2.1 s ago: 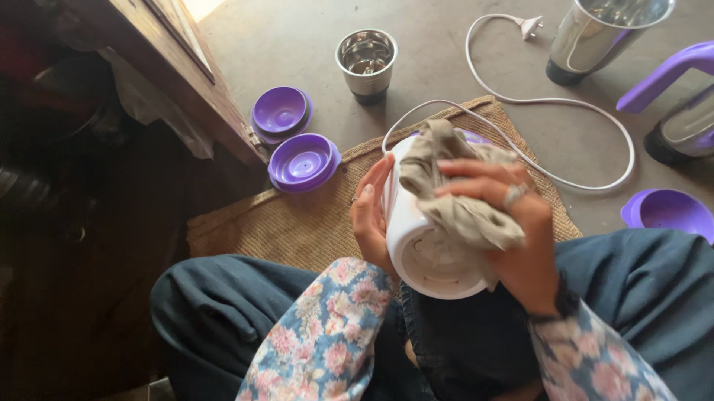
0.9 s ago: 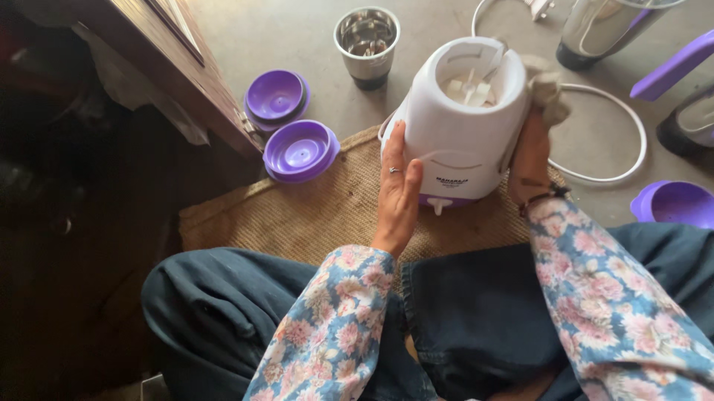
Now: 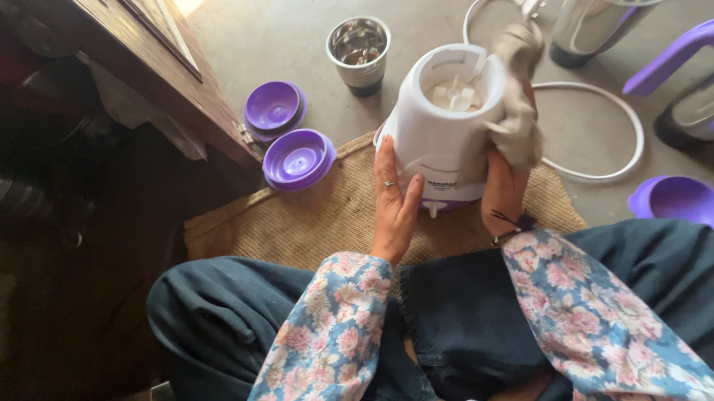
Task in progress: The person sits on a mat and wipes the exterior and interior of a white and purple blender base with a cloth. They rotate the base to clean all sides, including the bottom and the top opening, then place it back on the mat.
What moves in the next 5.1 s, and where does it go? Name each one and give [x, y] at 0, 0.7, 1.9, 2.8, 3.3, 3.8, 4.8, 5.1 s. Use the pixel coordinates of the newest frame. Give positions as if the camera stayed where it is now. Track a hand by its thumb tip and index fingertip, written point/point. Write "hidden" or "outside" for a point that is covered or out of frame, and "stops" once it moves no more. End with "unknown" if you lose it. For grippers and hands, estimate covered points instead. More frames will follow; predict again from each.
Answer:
beige cloth: [515, 98] [526, 124] [450, 188] [507, 165] [421, 207] [510, 128] [522, 69] [528, 139]
left hand: [418, 178]/[389, 139] [425, 182]/[391, 141] [425, 192]/[387, 148] [369, 172]/[382, 147] [336, 172]/[357, 155] [390, 175]/[381, 147] [420, 200]/[376, 152] [426, 202]/[373, 151]
right hand: [496, 145]/[506, 119] [503, 162]/[520, 127] [440, 205]/[448, 186] [502, 162]/[512, 150] [395, 232]/[389, 221] [484, 166]/[494, 140] [525, 99]/[514, 83] [513, 146]/[516, 132]

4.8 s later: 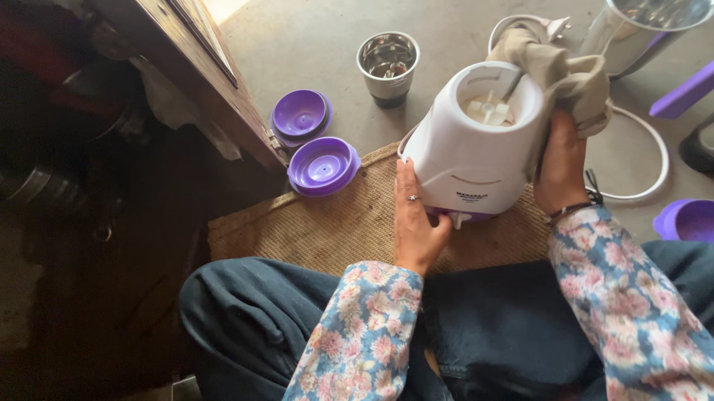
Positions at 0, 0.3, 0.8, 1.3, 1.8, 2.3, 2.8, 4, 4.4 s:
white and purple blender base: [474, 145] [474, 142] [474, 137] [475, 137] [478, 140] [456, 152] [480, 134] [466, 147] [464, 154]
beige cloth: [558, 84] [555, 154] [558, 144] [559, 160] [559, 174] [418, 75] [408, 155] [475, 84] [467, 89]
left hand: [445, 210]/[405, 159] [452, 212]/[402, 159] [452, 216]/[404, 160] [468, 215]/[409, 158] [466, 220]/[415, 159] [377, 198]/[368, 178] [353, 178]/[342, 163] [437, 168]/[390, 98] [484, 159]/[428, 76]
right hand: [559, 114]/[547, 96] [540, 160]/[542, 146] [551, 175]/[570, 138] [520, 114]/[505, 104] [555, 175]/[560, 152] [421, 77]/[417, 81] [404, 210]/[391, 192] [475, 102]/[466, 65] [491, 120]/[448, 103]

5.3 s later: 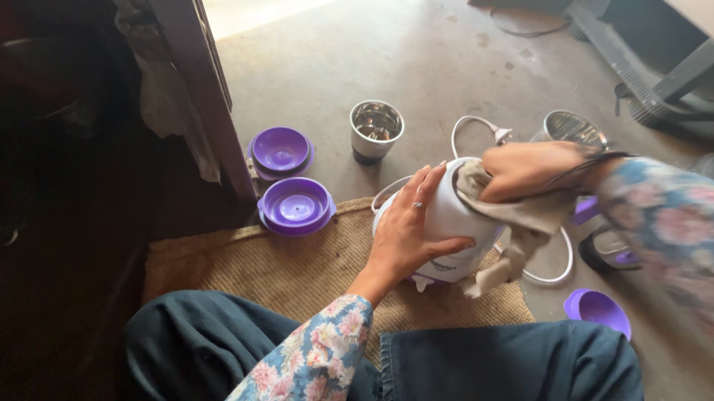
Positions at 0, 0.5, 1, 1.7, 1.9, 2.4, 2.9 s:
white and purple blender base: [448, 225] [441, 232] [442, 227] [432, 235] [429, 234] [435, 236] [442, 236]
beige cloth: [513, 217] [501, 216] [469, 189] [498, 244] [496, 212] [474, 196] [495, 223]
left hand: [469, 246]/[441, 166] [464, 247]/[436, 166] [460, 238]/[435, 160] [452, 242]/[431, 164] [451, 244]/[428, 166] [454, 242]/[427, 165] [459, 250]/[434, 167]
right hand: [492, 201]/[504, 198] [494, 214]/[479, 202] [488, 205]/[493, 193] [475, 200]/[470, 188] [503, 184]/[489, 174] [486, 195]/[467, 179] [486, 192]/[472, 176]

